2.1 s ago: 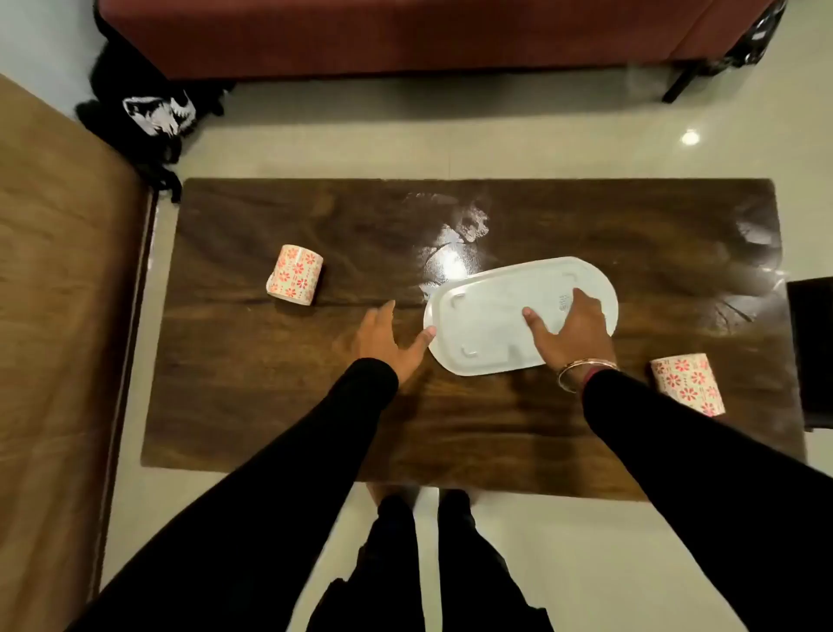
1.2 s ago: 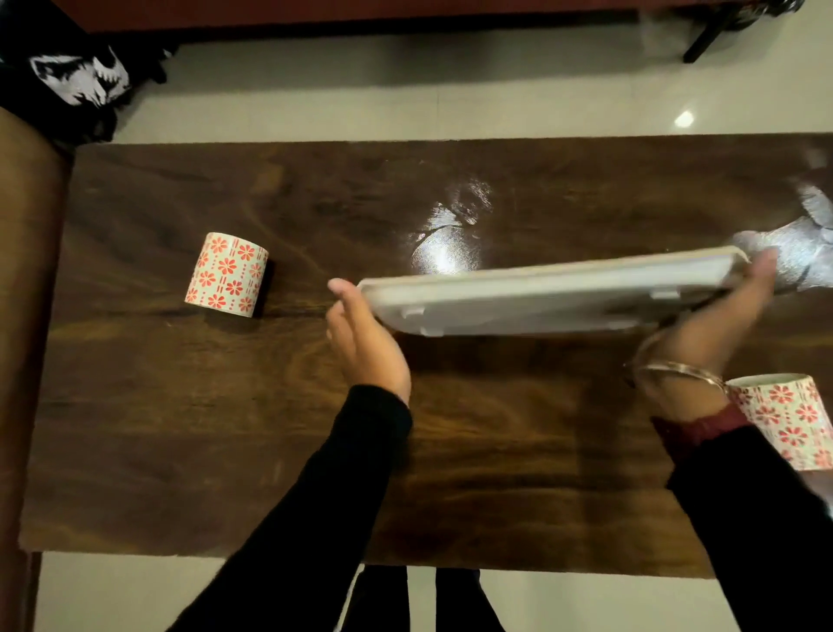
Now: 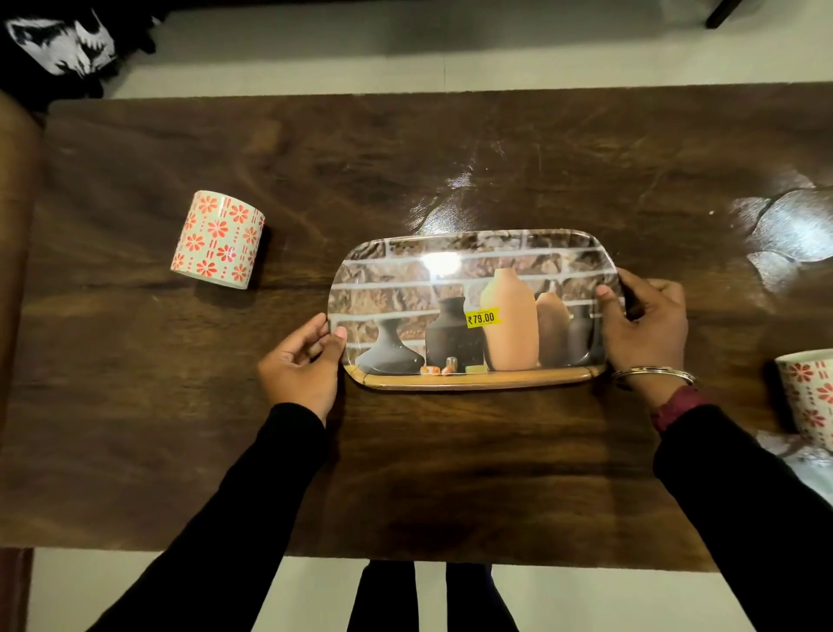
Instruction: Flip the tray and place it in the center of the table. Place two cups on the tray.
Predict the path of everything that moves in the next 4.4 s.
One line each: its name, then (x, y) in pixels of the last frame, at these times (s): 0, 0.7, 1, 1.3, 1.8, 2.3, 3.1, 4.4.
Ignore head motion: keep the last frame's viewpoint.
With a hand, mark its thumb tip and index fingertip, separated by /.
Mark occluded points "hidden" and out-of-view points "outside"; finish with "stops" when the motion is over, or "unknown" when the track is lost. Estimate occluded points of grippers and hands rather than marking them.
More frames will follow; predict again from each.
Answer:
white mug with red flowers: (810, 395) (810, 395) (810, 395) (810, 389) (794, 356) (601, 289) (585, 286) (585, 286)
white mug with red flowers: (219, 240) (219, 240) (219, 240) (219, 240) (219, 240) (219, 240) (219, 240) (425, 305)
left hand: (341, 331)/(322, 316) (480, 334)/(463, 319) (723, 392)/(724, 364) (746, 404)/(746, 390) (554, 378)/(557, 367) (436, 394)/(432, 381) (313, 348)/(281, 331) (446, 342)/(407, 278)
right hand: (603, 289)/(618, 271) (673, 336)/(702, 324) outside/(762, 416) outside/(785, 403) outside/(805, 369) (562, 291)/(633, 280) (397, 330)/(418, 309) (541, 384)/(555, 378)

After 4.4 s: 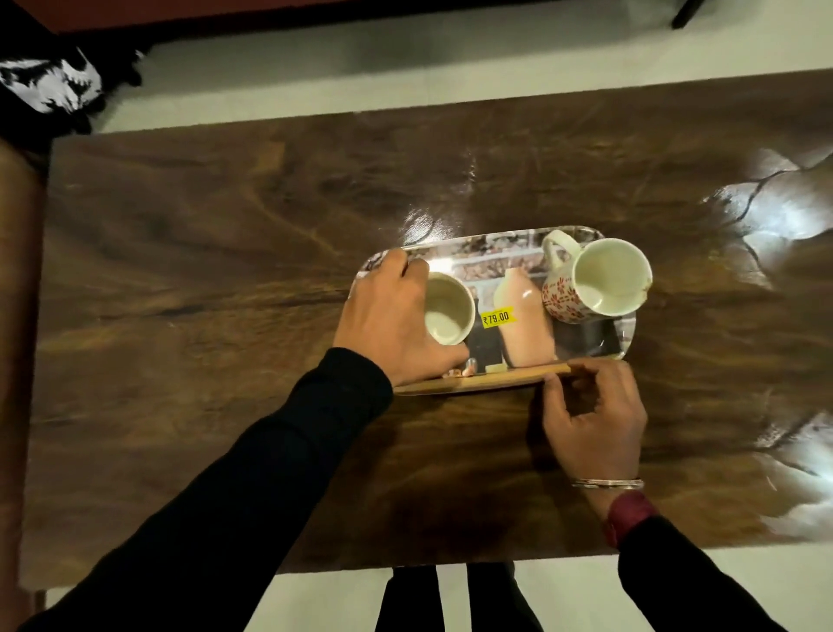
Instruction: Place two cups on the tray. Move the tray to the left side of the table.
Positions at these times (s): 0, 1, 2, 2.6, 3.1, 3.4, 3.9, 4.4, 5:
printed serving tray: (495, 310) (485, 311) (156, 268) (137, 256) (121, 258) (123, 277) stops
white mug with red flowers: (596, 280) (596, 280) (98, 163) (58, 154) (56, 155) (59, 157) (59, 157) (59, 157) hidden
white mug with red flowers: (440, 310) (431, 309) (160, 311) (135, 289) (112, 295) (70, 298) (70, 298) (70, 298) hidden
left hand: (467, 343)/(423, 285) (354, 339)/(353, 332) (152, 400)/(141, 411) (144, 377)/(149, 389) (132, 380)/(132, 390) (81, 405)/(100, 413) (322, 339)/(250, 255) (561, 293)/(498, 134) outside
right hand: (560, 378)/(573, 370) (622, 307)/(611, 300) (185, 146)/(186, 149) (136, 142)/(137, 143) (138, 146)/(118, 133) (168, 169)/(173, 142) (322, 283)/(372, 189) (602, 248)/(741, 140) outside

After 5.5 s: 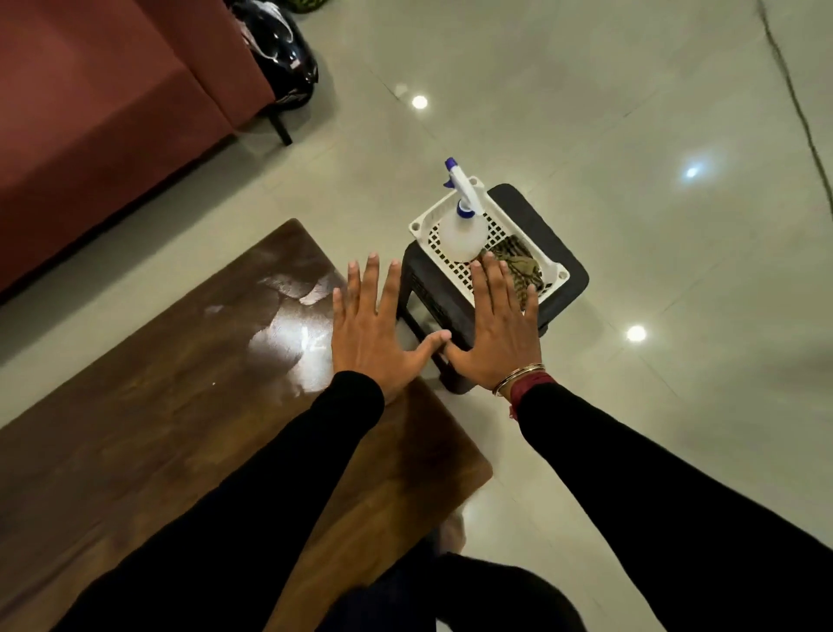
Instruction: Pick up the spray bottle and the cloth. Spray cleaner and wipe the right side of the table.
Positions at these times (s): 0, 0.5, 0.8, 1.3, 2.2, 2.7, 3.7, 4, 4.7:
white spray bottle with blue nozzle: (463, 219) (463, 219) (463, 211) (465, 217) (305, 378) (292, 376) (328, 457) (361, 480) (389, 553)
brown checkered cloth: (515, 266) (515, 266) (508, 265) (499, 235) (311, 290) (293, 249) (311, 280) (320, 352) (369, 333)
left hand: (445, 329)/(389, 259) (488, 259)/(436, 209) (496, 213)/(439, 181) (472, 226)/(452, 185) (293, 351)/(285, 345) (274, 342)/(270, 341) (314, 423)/(305, 420) (356, 463)/(343, 458) (389, 554)/(375, 545)
right hand: (440, 334)/(480, 265) (477, 278)/(509, 235) (485, 282)/(505, 239) (496, 247)/(508, 219) (293, 307)/(296, 264) (281, 261)/(293, 224) (308, 299)/(296, 262) (327, 381)/(292, 347) (360, 350)/(351, 310)

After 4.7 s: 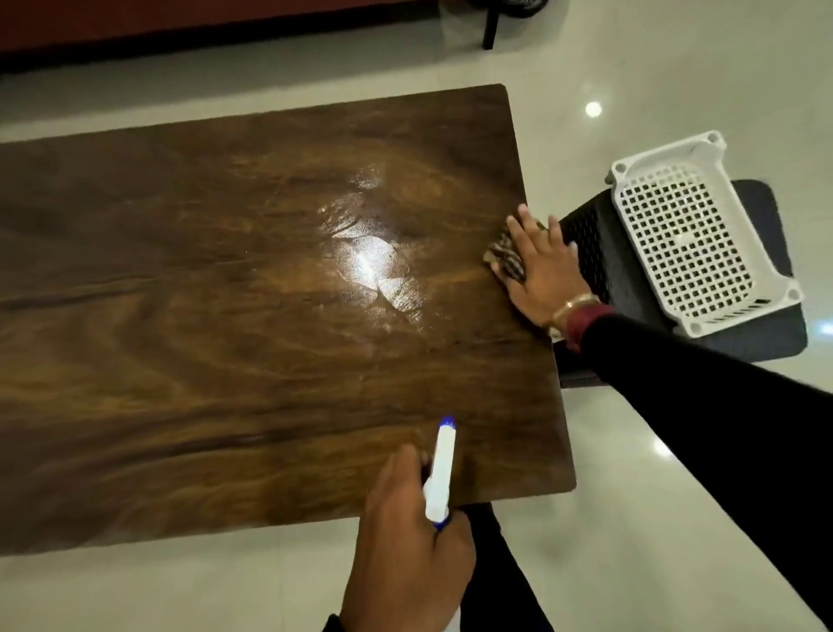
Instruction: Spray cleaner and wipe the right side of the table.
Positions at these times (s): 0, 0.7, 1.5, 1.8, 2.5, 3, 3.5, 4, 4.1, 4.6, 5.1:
white spray bottle with blue nozzle: (440, 508) (456, 579) (375, 559) (336, 533) (317, 412) (312, 322) (288, 259) (235, 253) (228, 256) (152, 265) (96, 304)
brown checkered cloth: (521, 254) (510, 346) (474, 415) (349, 391) (343, 326) (358, 221) (446, 143) (398, 192) (422, 139) (305, 209) (178, 231)
left hand: (454, 511)/(444, 489) (487, 546)/(463, 555) (391, 549)/(377, 541) (354, 498)/(361, 440) (338, 378)/(330, 359) (330, 287)/(315, 276) (304, 218)/(301, 210) (257, 220)/(246, 207) (250, 220)/(238, 211) (167, 230)/(156, 226) (119, 269)/(102, 258)
right hand: (496, 268)/(511, 219) (484, 369)/(496, 315) (446, 455)/(462, 384) (333, 398)/(336, 350) (335, 328)/(332, 305) (331, 240)/(341, 185) (409, 161)/(445, 117) (381, 225)/(392, 167) (392, 162)/(418, 112) (297, 241)/(290, 180) (172, 264)/(156, 209)

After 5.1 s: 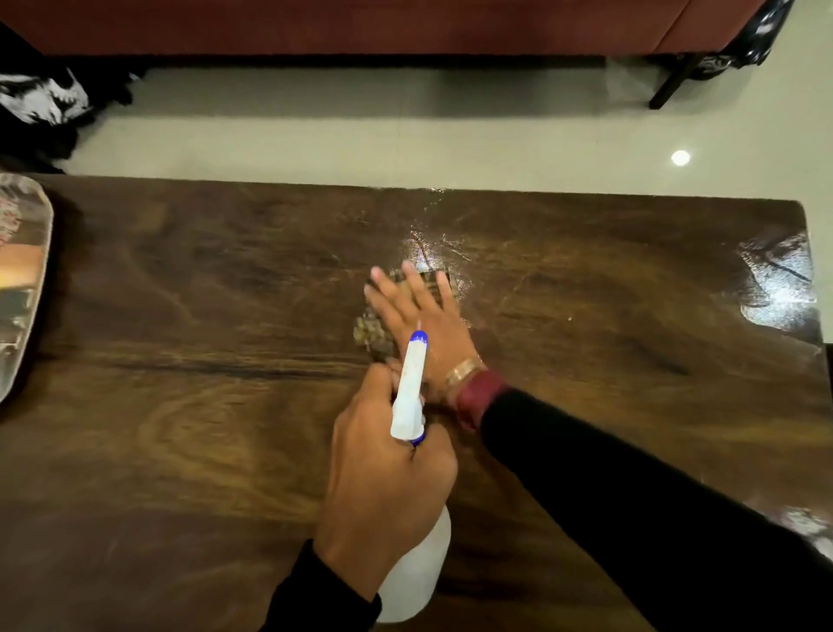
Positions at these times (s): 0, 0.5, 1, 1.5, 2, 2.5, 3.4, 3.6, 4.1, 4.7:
white spray bottle with blue nozzle: (411, 472) (385, 587) outside outside outside outside outside outside (176, 477) (182, 427)
brown checkered cloth: (397, 315) (434, 332) (528, 356) (577, 536) (488, 605) (282, 581) (373, 498) (405, 367) (420, 379) (336, 350)
left hand: (429, 421)/(417, 408) (397, 539)/(390, 529) outside outside outside outside outside (151, 616)/(152, 585) (204, 430)/(202, 411) (218, 377)/(211, 369)
right hand: (386, 352)/(376, 286) (404, 370)/(415, 299) (480, 374)/(521, 318) (530, 565)/(566, 489) outside/(479, 561) outside/(265, 558) (336, 545)/(367, 462) (355, 387)/(409, 338) (385, 420)/(416, 347) (286, 388)/(306, 330)

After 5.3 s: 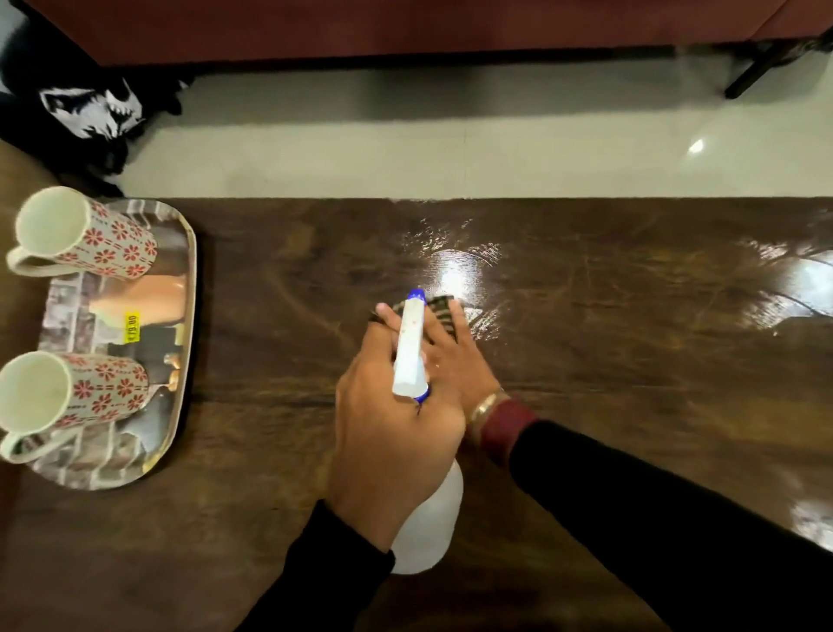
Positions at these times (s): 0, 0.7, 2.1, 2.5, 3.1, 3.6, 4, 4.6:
white spray bottle with blue nozzle: (416, 433) (309, 437) outside outside outside outside outside outside
brown checkered cloth: (424, 319) (407, 344) (340, 393) (343, 581) (260, 572) (290, 461) (254, 569) (162, 537)
left hand: (435, 375)/(422, 364) (329, 381)/(322, 363) outside outside outside outside outside outside
right hand: (397, 375)/(380, 322) (406, 395)/(379, 325) (329, 440)/(315, 368) outside/(292, 571) (234, 615)/(234, 547) (250, 500)/(279, 426) (236, 629)/(237, 538) (139, 596)/(144, 509)

